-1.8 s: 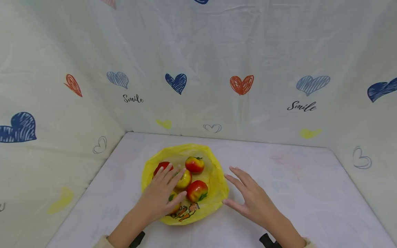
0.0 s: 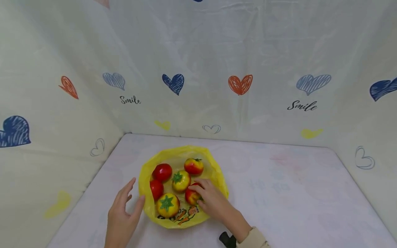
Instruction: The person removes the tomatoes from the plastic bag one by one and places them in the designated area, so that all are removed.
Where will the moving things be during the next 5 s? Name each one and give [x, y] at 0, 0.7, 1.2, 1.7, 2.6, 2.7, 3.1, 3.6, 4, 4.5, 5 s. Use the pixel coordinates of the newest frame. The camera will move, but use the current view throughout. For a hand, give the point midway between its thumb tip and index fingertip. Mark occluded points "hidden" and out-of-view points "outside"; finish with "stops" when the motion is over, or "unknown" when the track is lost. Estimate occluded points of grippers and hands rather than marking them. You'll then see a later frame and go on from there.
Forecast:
yellow-red tomato with green stem: [193, 195] [192, 195] [192, 195] [195, 194] [214, 190] [218, 189] [235, 188] [250, 188] stops
left hand: [137, 187] [141, 192] stops
right hand: [190, 197] [190, 196] [189, 196] [192, 195] [214, 190] [218, 188] [238, 185] [254, 186] [256, 186] stops

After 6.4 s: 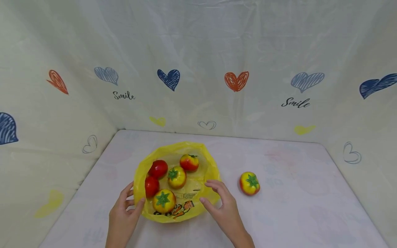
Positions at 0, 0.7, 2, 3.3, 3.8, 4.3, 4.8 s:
yellow-red tomato with green stem: [164, 201] [164, 201] [163, 201] [165, 199] [168, 194] [180, 190] [204, 184]
right hand: [200, 193] [172, 200] [162, 203] [163, 201] [166, 196] [179, 191] [204, 185]

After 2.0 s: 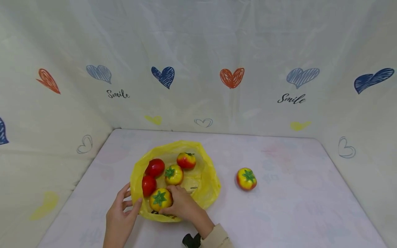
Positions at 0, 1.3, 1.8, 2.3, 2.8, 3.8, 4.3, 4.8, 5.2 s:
yellow-red tomato with green stem: [161, 200] [162, 198] [165, 193] [176, 189] [200, 182] [256, 174] [272, 177] [270, 181] [269, 182]
right hand: [159, 202] [160, 200] [163, 195] [176, 189] [201, 183] [259, 176] [275, 180] [275, 184] [275, 185]

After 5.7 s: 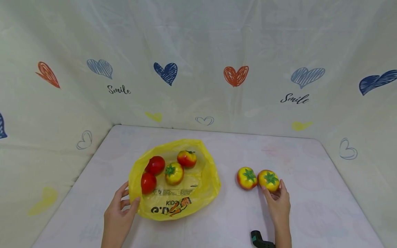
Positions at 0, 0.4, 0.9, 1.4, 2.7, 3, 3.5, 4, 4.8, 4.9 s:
yellow-red tomato with green stem: [174, 173] [174, 173] [174, 173] [174, 173] [174, 173] [174, 173] [172, 173] [171, 175] [172, 181] [173, 182]
right hand: [274, 185] [275, 185] [269, 179] [245, 178] [178, 177] [169, 173] [166, 172] [165, 175] [167, 182] [167, 184]

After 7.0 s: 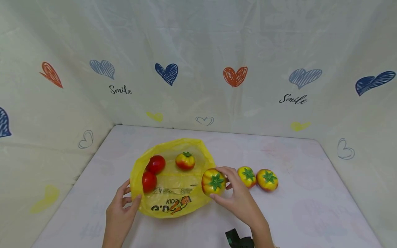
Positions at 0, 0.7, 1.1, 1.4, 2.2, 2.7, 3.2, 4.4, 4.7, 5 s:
yellow-red tomato with green stem: [213, 183] [252, 182] [272, 183] [286, 185] [291, 191] [291, 189] [288, 183] stops
right hand: [210, 183] [252, 183] [274, 182] [289, 185] [297, 191] [296, 186] [293, 180] [299, 181] [299, 184] [299, 189]

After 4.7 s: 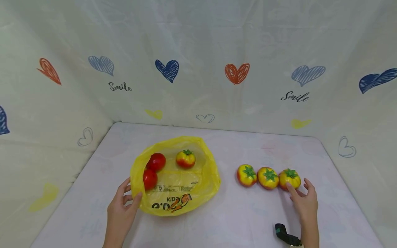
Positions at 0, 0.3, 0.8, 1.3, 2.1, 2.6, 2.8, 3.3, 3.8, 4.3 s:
right hand: [300, 182] [299, 187] [298, 188] [271, 183] [235, 179] [212, 176] [206, 172] [188, 162] [180, 157] [184, 157]

